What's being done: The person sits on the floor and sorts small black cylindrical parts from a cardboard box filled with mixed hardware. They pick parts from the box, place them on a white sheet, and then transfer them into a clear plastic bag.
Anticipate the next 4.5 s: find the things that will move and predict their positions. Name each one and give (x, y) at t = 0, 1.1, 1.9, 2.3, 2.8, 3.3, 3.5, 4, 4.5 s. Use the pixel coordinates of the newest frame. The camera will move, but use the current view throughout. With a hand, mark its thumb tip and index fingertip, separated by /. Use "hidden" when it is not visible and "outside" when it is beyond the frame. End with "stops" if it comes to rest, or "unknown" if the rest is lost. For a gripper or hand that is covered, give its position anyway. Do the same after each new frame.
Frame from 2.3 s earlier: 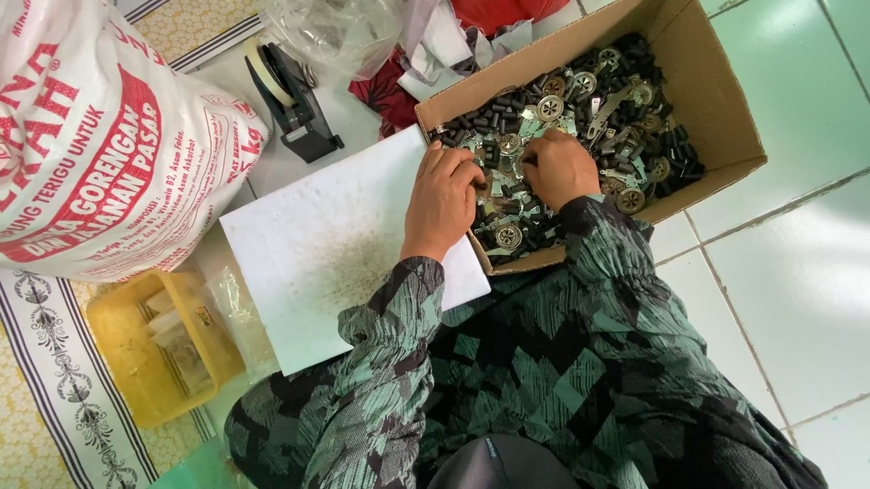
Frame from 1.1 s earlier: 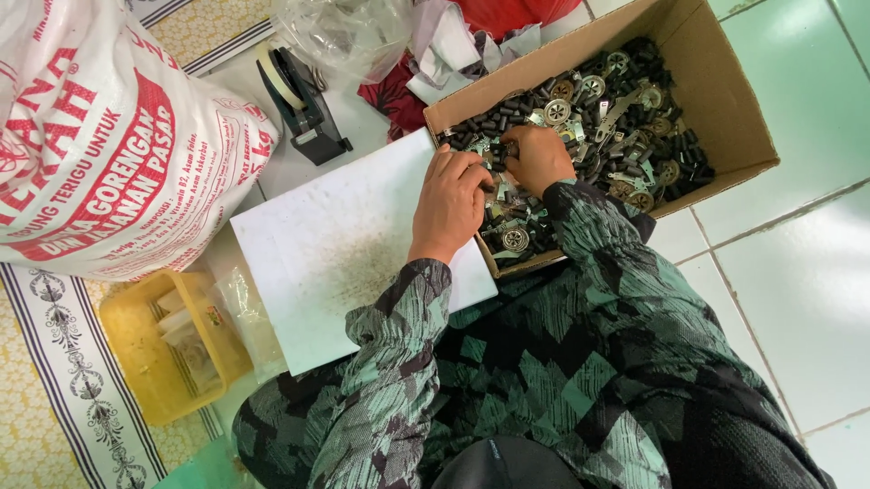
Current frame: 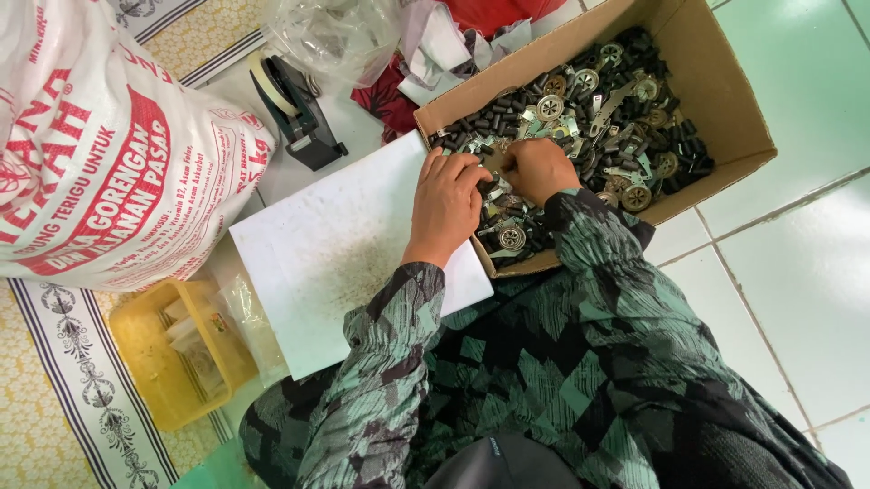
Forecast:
small black cylindrical part: hidden (490, 140) (517, 128) (510, 138) (518, 137) (366, 249) (358, 270) (351, 272) (351, 271)
small black cylindrical parts: hidden hidden (536, 121) (529, 135) (528, 131) (426, 240) (370, 267) (375, 258) (372, 260)
left hand: (470, 181)/(485, 182) (510, 132)/(520, 122) (518, 136)/(516, 111) (513, 141)/(511, 107) (530, 134)/(527, 114) (359, 257)/(356, 248) (342, 279)/(346, 269) (324, 296)/(310, 263) (330, 295)/(317, 263)
right hand: (512, 168)/(508, 164) (543, 153)/(535, 146) (547, 121)/(535, 114) (541, 126)/(531, 123) (533, 132)/(524, 128) (399, 263)/(390, 241) (359, 286)/(353, 274) (365, 282)/(357, 269) (371, 280)/(355, 265)

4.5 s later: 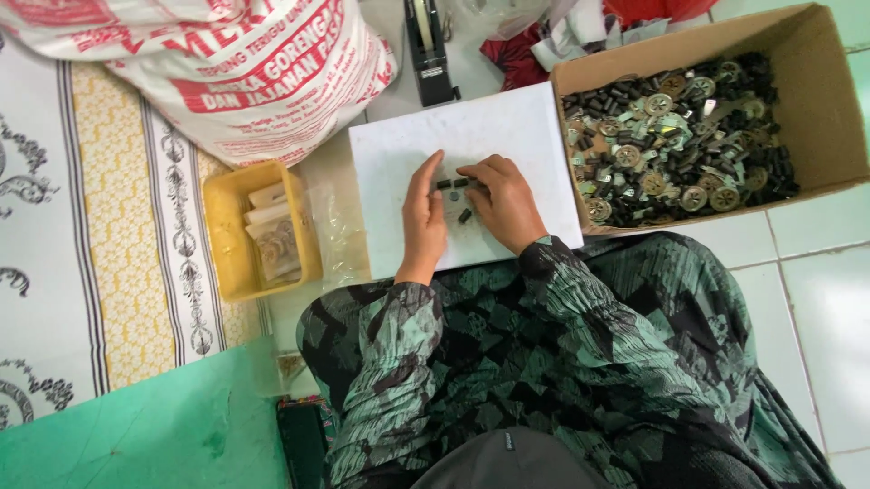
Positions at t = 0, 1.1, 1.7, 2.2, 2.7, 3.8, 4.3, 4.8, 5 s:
small black cylindrical part: hidden hidden hidden hidden hidden (647, 91) (507, 169) (439, 187) (439, 188)
small black cylindrical parts: hidden hidden hidden hidden hidden hidden (589, 138) (478, 193) (482, 193)
left hand: (434, 189)/(439, 152) (595, 220)/(580, 222) (594, 207)/(582, 202) (593, 165)/(590, 170) (593, 157)/(597, 155) (649, 96)/(655, 85) (514, 172)/(515, 154) (462, 228)/(425, 178) (461, 223)/(434, 180)
right hand: (470, 189)/(462, 170) (578, 141)/(577, 136) (584, 148)/(587, 143) (666, 126)/(654, 124) (658, 138)/(657, 129) (619, 155)/(621, 171) (593, 143)/(595, 137) (476, 211)/(464, 182) (485, 202)/(472, 173)

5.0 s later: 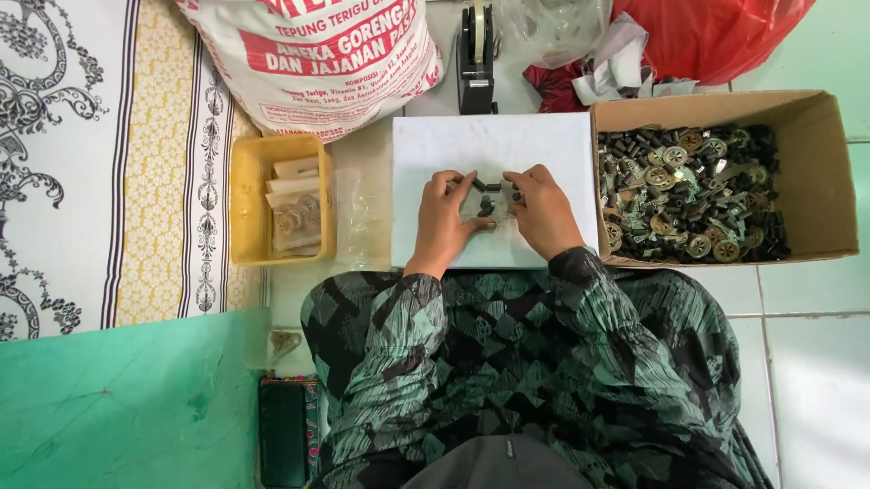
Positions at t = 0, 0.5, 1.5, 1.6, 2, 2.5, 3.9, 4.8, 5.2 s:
small black cylindrical parts: (517, 196) (511, 194) (491, 192) (491, 191) (497, 190) (497, 190) hidden hidden hidden
left hand: (492, 221)/(474, 175) (487, 211)/(474, 188) (474, 196)/(474, 191) (472, 195)/(475, 187) (470, 192)/(477, 180) (478, 181)/(484, 166) (626, 177)/(638, 173) (650, 170)/(662, 148) (639, 166)/(655, 158)
right hand: (517, 205)/(510, 175) (513, 208)/(503, 183) (503, 188)/(492, 184) (504, 185)/(492, 181) (511, 183)/(498, 172) (569, 167)/(559, 151) (644, 182)/(650, 162) (633, 189)/(628, 187) (667, 164)/(671, 157)

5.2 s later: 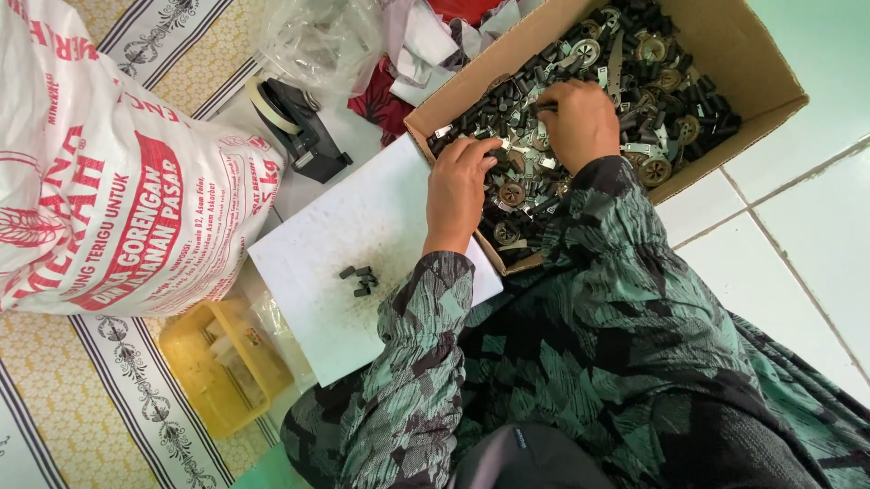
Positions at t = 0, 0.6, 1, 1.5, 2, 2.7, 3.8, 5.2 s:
small black cylindrical part: (495, 153) (495, 155) (491, 151) (335, 291) (313, 314) (320, 309) hidden hidden
small black cylindrical parts: (545, 106) (504, 135) (473, 157) (429, 189) (349, 317) (352, 296) hidden hidden
left hand: (489, 159)/(499, 142) (499, 159)/(499, 144) (489, 157)/(494, 139) (338, 292)/(326, 282) (315, 324)/(302, 301) (362, 321)/(296, 296) (358, 322)/(334, 278) (501, 181)/(508, 153)
right hand: (541, 112)/(541, 102) (521, 135)/(521, 120) (511, 133)/(517, 123) (428, 199)/(426, 185) (343, 306)/(328, 301) (350, 276)/(332, 278) (458, 161)/(439, 146) (534, 139)/(511, 122)

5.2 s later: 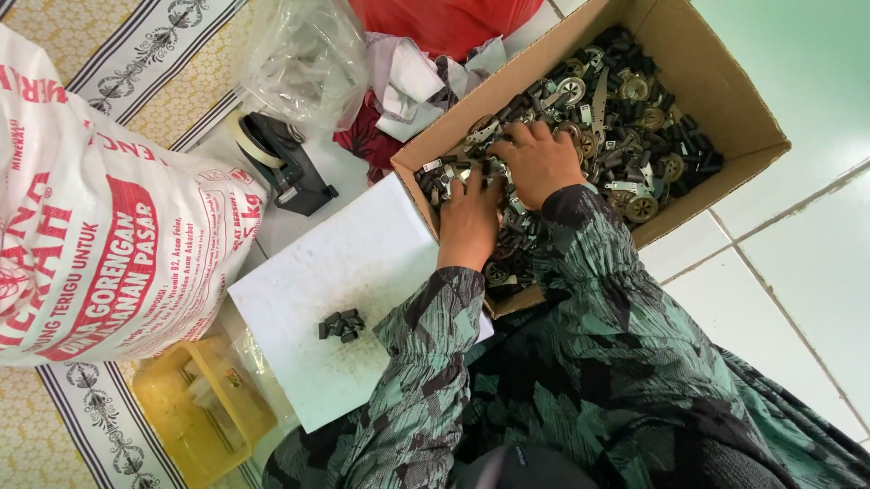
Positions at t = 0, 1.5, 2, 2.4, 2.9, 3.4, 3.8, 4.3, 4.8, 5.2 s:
small black cylindrical part: hidden hidden (464, 151) (473, 145) (399, 318) (299, 359) (300, 362) (301, 355) stops
small black cylindrical part: hidden hidden hidden (497, 138) (452, 203) (345, 342) (344, 342) (341, 346) (336, 346) (334, 348)
left hand: (489, 210)/(496, 183) (477, 158)/(471, 181) (465, 149)/(473, 141) (468, 151)/(473, 133) (409, 317)/(398, 309) (301, 363)/(294, 359) (296, 374)/(295, 364) (303, 366)/(295, 363) (290, 373)/(284, 362) (338, 364)/(298, 339)
right hand: (522, 169)/(499, 151) (494, 190)/(497, 170) (506, 181)/(513, 178) (497, 151)/(498, 133) (449, 224)/(443, 199) (341, 357)/(324, 354) (345, 353)/(325, 353) (339, 360)/(329, 363) (326, 360)/(315, 358) (361, 343)/(332, 311)

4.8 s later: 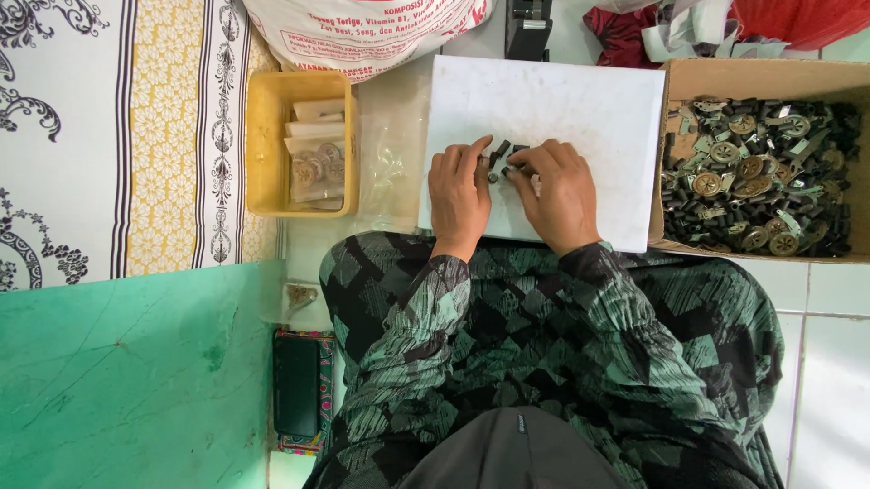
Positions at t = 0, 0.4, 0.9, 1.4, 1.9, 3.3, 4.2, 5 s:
left hand: (484, 158)/(490, 144) (494, 188)/(483, 141) (509, 180)/(500, 138) (514, 190)/(496, 145) (510, 187)/(456, 137) (535, 185)/(494, 125) (638, 175)/(653, 163) (650, 155)/(662, 150)
right hand: (515, 171)/(513, 162) (546, 181)/(545, 136) (546, 170)/(542, 128) (554, 177)/(555, 133) (556, 184)/(559, 140) (589, 177)/(608, 124) (705, 176)/(696, 163) (686, 171)/(694, 157)

